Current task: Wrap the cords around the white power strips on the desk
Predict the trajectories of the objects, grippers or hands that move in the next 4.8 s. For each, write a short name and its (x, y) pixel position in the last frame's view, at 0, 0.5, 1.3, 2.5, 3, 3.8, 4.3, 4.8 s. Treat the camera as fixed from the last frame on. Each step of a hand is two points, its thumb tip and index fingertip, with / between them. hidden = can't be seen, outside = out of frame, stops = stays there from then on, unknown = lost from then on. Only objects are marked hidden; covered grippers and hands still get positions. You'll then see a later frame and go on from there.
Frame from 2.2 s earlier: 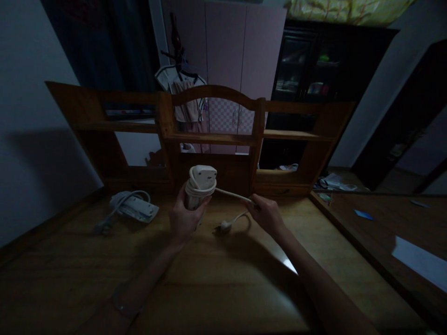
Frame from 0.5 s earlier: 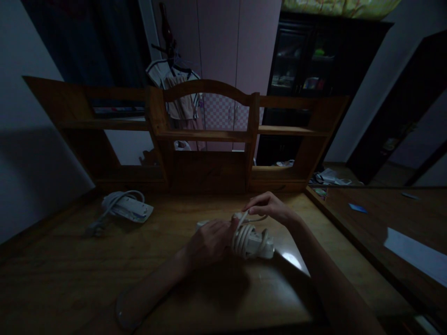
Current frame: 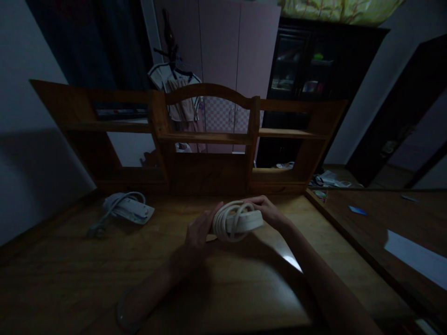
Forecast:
cream-white power strip with cord: (230, 223) (206, 201) (219, 221) (219, 222) (202, 199) (203, 204) (212, 212) (233, 238)
left hand: (225, 233)/(219, 208) (215, 205)/(205, 194) (227, 218)/(224, 207) (226, 217)/(223, 210) (209, 204)/(197, 191) (203, 209)/(208, 192) (213, 218)/(224, 199) (224, 249)/(237, 213)
right hand: (245, 204)/(239, 207) (238, 203)/(235, 203) (229, 217)/(235, 219) (229, 212)/(238, 218) (231, 214)/(234, 213) (230, 235)/(227, 234) (237, 213)/(232, 215) (242, 218)/(245, 220)

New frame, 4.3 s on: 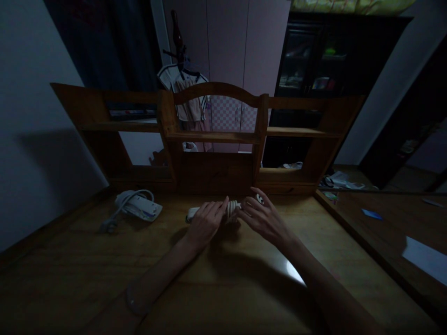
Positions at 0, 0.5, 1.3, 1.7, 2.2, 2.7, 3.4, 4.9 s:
cream-white power strip with cord: (218, 211) (240, 238) (228, 215) (228, 216) (225, 223) (225, 226) (225, 230) (219, 216)
left hand: (219, 218)/(230, 199) (231, 249)/(244, 213) (228, 217)/(226, 204) (229, 216)/(229, 204) (228, 215)/(228, 203) (226, 214)/(231, 212) (227, 217)/(232, 211) (221, 207)/(221, 201)
right hand: (244, 214)/(238, 215) (249, 219)/(252, 220) (244, 207)/(239, 217) (236, 213)/(233, 213) (234, 218)/(230, 212) (233, 218)/(234, 219) (234, 223)/(231, 218) (236, 212)/(238, 201)

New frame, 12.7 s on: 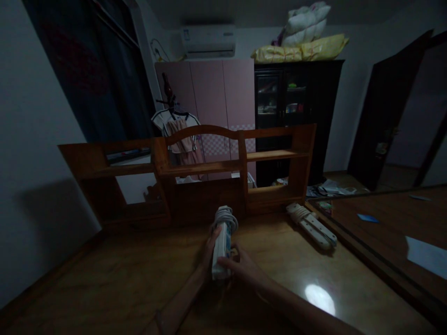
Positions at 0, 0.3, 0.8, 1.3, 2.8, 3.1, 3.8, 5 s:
white power strip with blue sockets: (222, 242) (230, 232) (228, 228) (220, 232) (222, 232) (222, 231) (240, 225) (235, 227)
left hand: (219, 229)/(227, 234) (220, 228)/(227, 227) (217, 229)/(227, 236) (207, 227)/(219, 232) (205, 227)/(219, 239) unknown
right hand: (221, 258)/(223, 250) (234, 239)/(235, 239) (236, 243)/(236, 226) (238, 248)/(220, 241) (235, 249)/(235, 234) (235, 247)/(236, 233) (251, 226)/(247, 230) (246, 229)/(246, 232)

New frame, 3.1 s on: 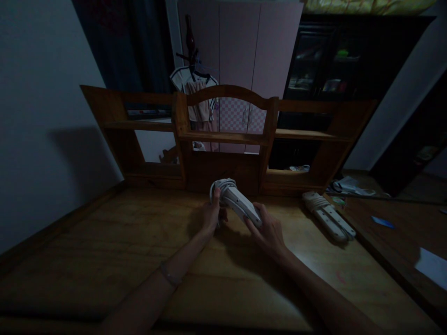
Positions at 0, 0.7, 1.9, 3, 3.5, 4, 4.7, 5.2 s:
white power strip with blue sockets: (238, 202) (256, 200) (250, 201) (246, 200) (249, 197) (249, 196) (259, 194) (246, 197)
right hand: (250, 219)/(252, 207) (267, 204)/(261, 207) (262, 205)/(260, 208) (263, 207)/(260, 209) (267, 204)/(261, 204) (268, 203)/(261, 203) (277, 200)/(270, 201) (267, 203)/(259, 203)

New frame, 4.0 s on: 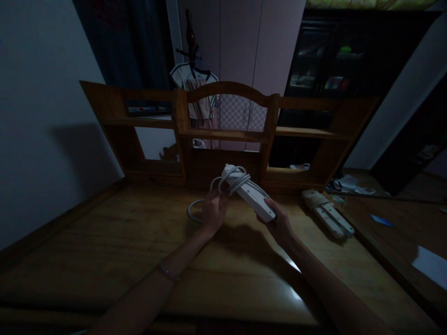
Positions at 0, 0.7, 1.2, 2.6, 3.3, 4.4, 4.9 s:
white power strip with blue sockets: (249, 193) (259, 191) (246, 194) (255, 201) (248, 204) (249, 196) (249, 189)
left hand: (225, 196)/(227, 196) (211, 189)/(206, 180) (241, 208)/(239, 194) (194, 187)/(202, 184) (222, 189)/(224, 189) (217, 188)/(219, 196) (220, 191)/(218, 180)
right hand: (267, 200)/(260, 200) (277, 197)/(269, 198) (266, 200)/(259, 200) unknown

